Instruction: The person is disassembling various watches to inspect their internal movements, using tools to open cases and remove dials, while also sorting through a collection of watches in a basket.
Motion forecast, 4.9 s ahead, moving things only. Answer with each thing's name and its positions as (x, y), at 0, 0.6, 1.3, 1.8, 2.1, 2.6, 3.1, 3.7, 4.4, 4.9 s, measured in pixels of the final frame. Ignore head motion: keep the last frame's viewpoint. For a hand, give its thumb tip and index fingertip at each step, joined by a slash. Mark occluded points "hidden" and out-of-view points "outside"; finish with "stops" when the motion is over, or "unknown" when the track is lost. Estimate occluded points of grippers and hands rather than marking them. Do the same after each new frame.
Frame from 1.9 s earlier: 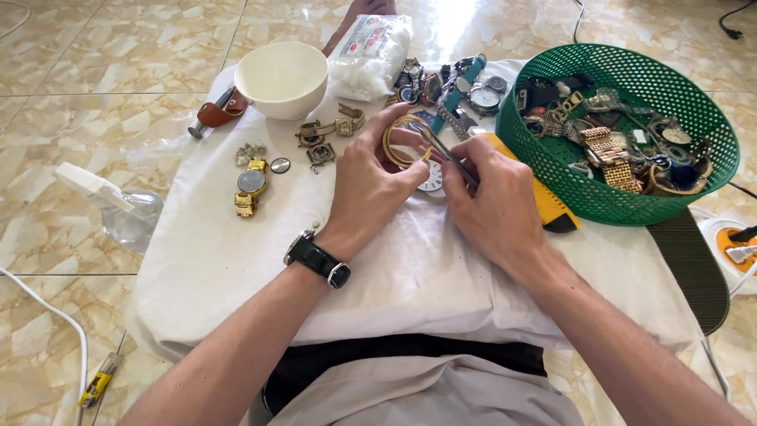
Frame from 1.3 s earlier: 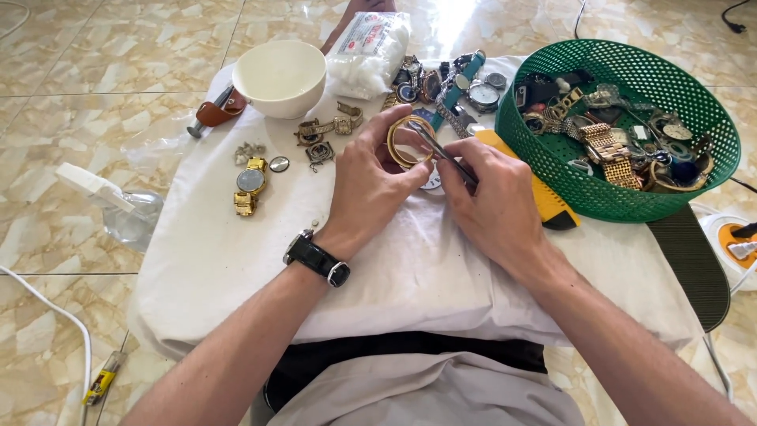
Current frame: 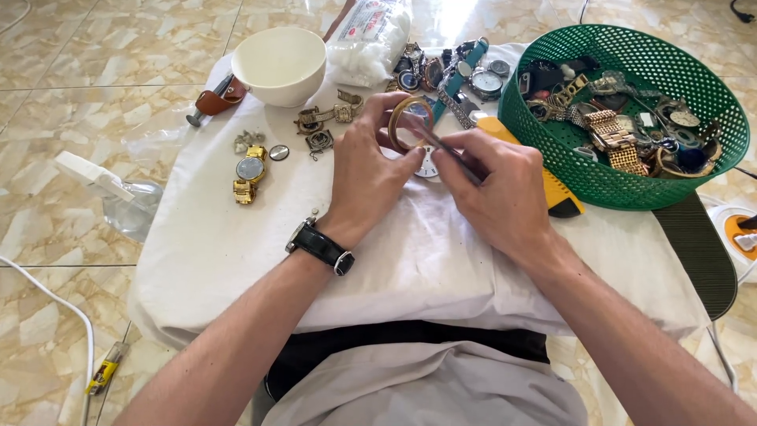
round gold watch case: (410, 125) (390, 112) (436, 154) (394, 137) (358, 133) (306, 128) (294, 124) stops
white Roman numeral dial: (426, 162) (426, 162) hidden hidden hidden (304, 129) (293, 124) (295, 125) hidden hidden
steel tweezers: (450, 154) (489, 103) (486, 108) (482, 117) (478, 115) (472, 118) (469, 126) (474, 140) stops
left hand: (422, 147)/(409, 91) (403, 136)/(370, 65) (463, 168)/(428, 140) (393, 144)/(393, 118) (303, 140)/(295, 108) (316, 157)/(290, 99) (292, 150)/(265, 99) (279, 123)/(287, 120) (334, 144)/(324, 123) (334, 137)/(319, 117)
right hand: (439, 149)/(440, 140) (487, 131)/(491, 116) (493, 142)/(484, 121) (487, 144)/(478, 123) (482, 143)/(475, 120) (479, 147)/(474, 127) (474, 150)/(468, 127) (469, 152)/(464, 132) stops

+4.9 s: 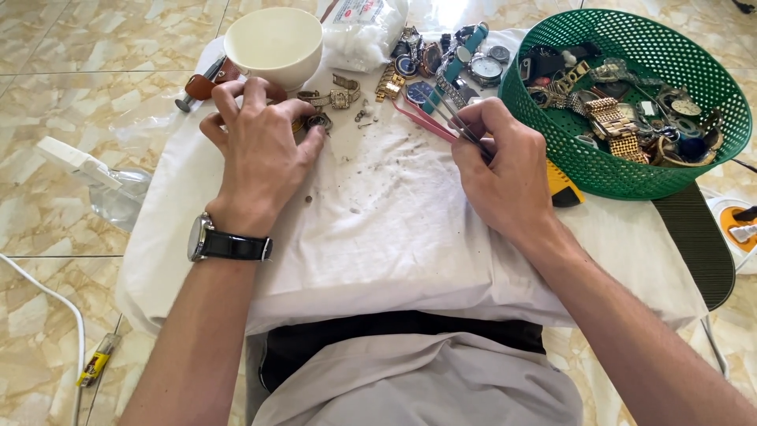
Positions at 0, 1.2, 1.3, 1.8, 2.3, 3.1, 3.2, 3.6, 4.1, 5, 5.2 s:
steel tweezers: (465, 128) (465, 128) (464, 129) (464, 129) (466, 117) (473, 115) (471, 117) (466, 123) (463, 116) stops
square silver watch case: (317, 123) (301, 97) (300, 99) (302, 102) (312, 69) (441, 116) stops
left hand: (326, 128)/(310, 108) (282, 89)/(292, 97) (282, 87)/(290, 97) (285, 92)/(295, 104) (302, 64)/(307, 51) (441, 133)/(435, 97) (441, 129)/(435, 94) (426, 116)/(424, 94) (433, 124)/(425, 94) stops
right hand: (463, 146)/(457, 125) (463, 142)/(454, 122) (462, 142)/(453, 123) (461, 144)/(452, 123) (465, 138)/(464, 117) (454, 128)/(444, 97) (451, 131)/(442, 99) (445, 133)/(443, 99) (449, 124)/(441, 98) stops

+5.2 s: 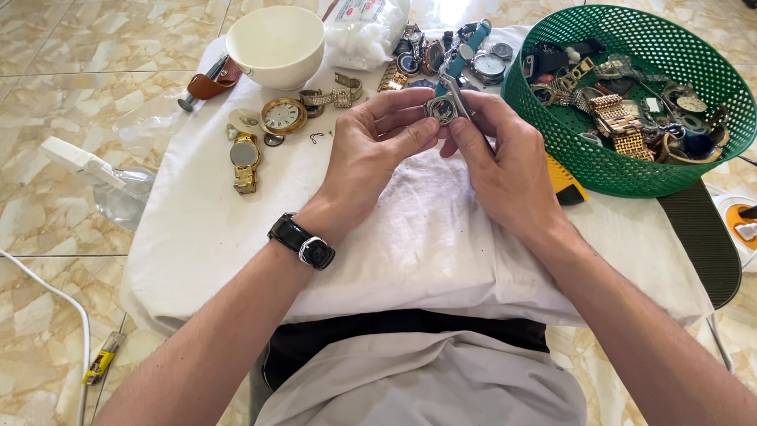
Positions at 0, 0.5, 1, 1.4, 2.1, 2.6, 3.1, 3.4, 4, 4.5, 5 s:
steel tweezers: (462, 109) (461, 110) (459, 117) (458, 117) (458, 123) (432, 149) (465, 147) (486, 146) (533, 143) stops
square silver watch case: (444, 110) (294, 141) hidden hidden hidden hidden (286, 158) stops
slim gold watch with metal band: (331, 96) (331, 96) (331, 96) (329, 99) (304, 110) (296, 112) (288, 114) stops
left hand: (436, 123)/(427, 91) (290, 132)/(300, 124) (316, 127)/(308, 97) (302, 118)/(313, 88) (305, 127)/(283, 107) (348, 123)/(352, 110) (544, 113)/(549, 97) (538, 118)/(541, 106) (495, 97)/(503, 94) (601, 92)/(606, 90) (551, 94)/(569, 81)
right hand: (453, 121)/(444, 97) (452, 123)/(443, 100) (449, 129)/(447, 101) (449, 133)/(448, 104) (444, 133)/(441, 107) (426, 153)/(422, 128) (429, 160)/(426, 159) (425, 166)/(425, 148) (409, 189)/(408, 159) (407, 178)/(405, 160) (416, 177)/(415, 142)

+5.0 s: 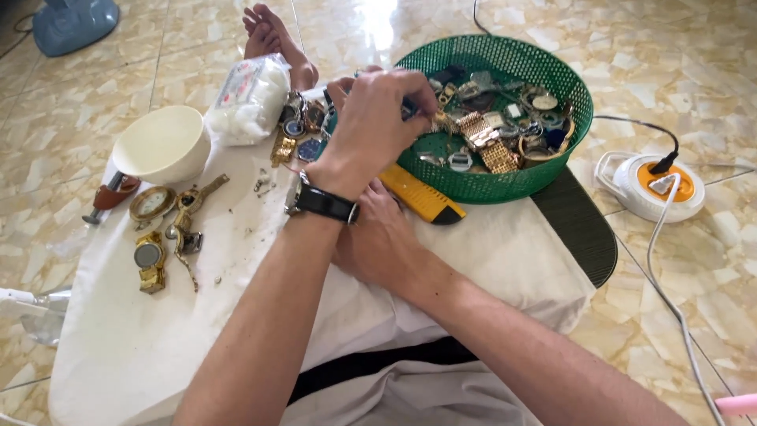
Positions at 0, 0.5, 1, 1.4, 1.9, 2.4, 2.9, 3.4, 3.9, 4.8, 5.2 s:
steel tweezers: (353, 199) (353, 199) (353, 199) (353, 199) (353, 199) (353, 199) (300, 190) (281, 204) (285, 205) (317, 209) (317, 209)
small round silver watch case: hidden hidden hidden (428, 118) (422, 105) (274, 117) (249, 153) (255, 152) (267, 155) (282, 165) (398, 105)
small gold watch with cream dial: hidden (417, 127) (416, 126) (412, 125) (405, 127) (397, 128) (397, 128) (397, 128) (397, 128) hidden hidden
left hand: (425, 123)/(433, 111) (397, 108)/(400, 94) (393, 95)/(390, 87) (396, 119)/(405, 96) (428, 134)/(424, 88) (265, 129)/(263, 100) (251, 155)/(230, 126) (276, 172)/(253, 127) (293, 171)/(264, 139) (302, 183)/(284, 152) (410, 124)/(407, 85)
right hand: (319, 225)/(311, 193) (365, 174)/(366, 170) (423, 141)/(398, 133) (439, 116)/(427, 129) (437, 103)/(429, 116) (324, 184)/(323, 180) (337, 184)/(336, 172) (326, 200)/(318, 189) (325, 203)/(320, 193) (407, 152)/(414, 146) (394, 177)/(415, 156)

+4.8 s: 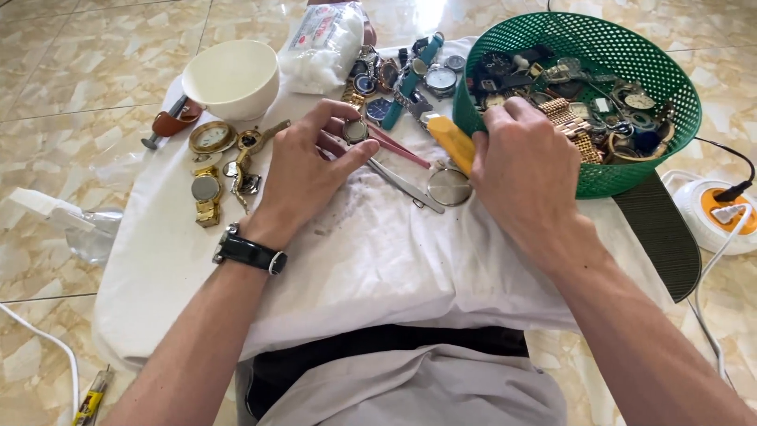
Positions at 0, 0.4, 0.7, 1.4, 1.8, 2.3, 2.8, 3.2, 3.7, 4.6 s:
small round silver watch case: (356, 130) (492, 83) hidden hidden hidden hidden hidden hidden hidden hidden
wide gold bracelet watch: (569, 123) (569, 123) (569, 123) (569, 123) (569, 123) (569, 123) (562, 104) (574, 98) (569, 106) (571, 93)
left hand: (373, 151)/(360, 117) (500, 104)/(506, 63) (525, 132)/(532, 113) (531, 139)/(579, 73) (526, 77)/(542, 71) (525, 143)/(541, 122) (544, 91)/(527, 92) (554, 74)/(523, 91) (551, 85)/(524, 96) (537, 121)/(527, 96)
right hand: (483, 135)/(491, 130) (468, 158)/(491, 140) (584, 138)/(590, 118) (579, 107)/(567, 105) (609, 85)/(589, 75) (600, 130)/(559, 105) (564, 92)/(555, 92) (613, 76)/(585, 84) (614, 77)/(598, 68) (613, 68)/(595, 61)

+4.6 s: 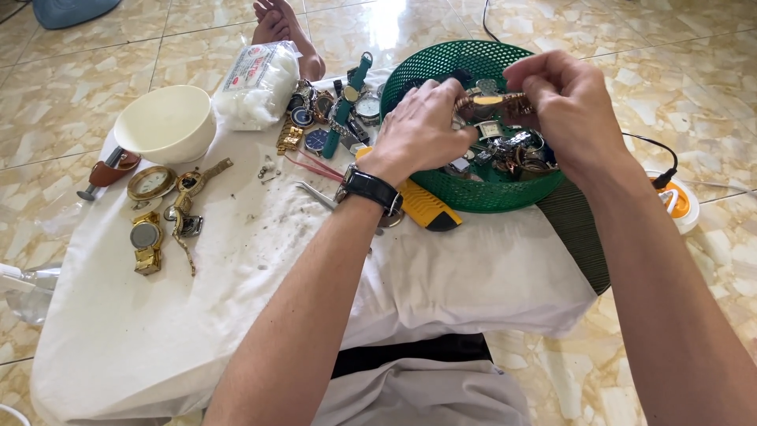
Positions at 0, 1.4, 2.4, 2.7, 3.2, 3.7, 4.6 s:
wide gold bracelet watch: (488, 105) (480, 96) (466, 104) stops
left hand: (468, 132)/(457, 109) (477, 120)/(442, 111) (421, 132)/(443, 113) (414, 150)/(442, 140) (430, 149)/(441, 146) (439, 158)/(446, 142) (503, 168)/(519, 153)
right hand: (526, 79)/(509, 74) (497, 96)/(529, 97) (498, 160)/(465, 174) (487, 146)/(466, 145) (464, 181)/(459, 139) (528, 131)/(484, 123) (582, 61)/(564, 64)

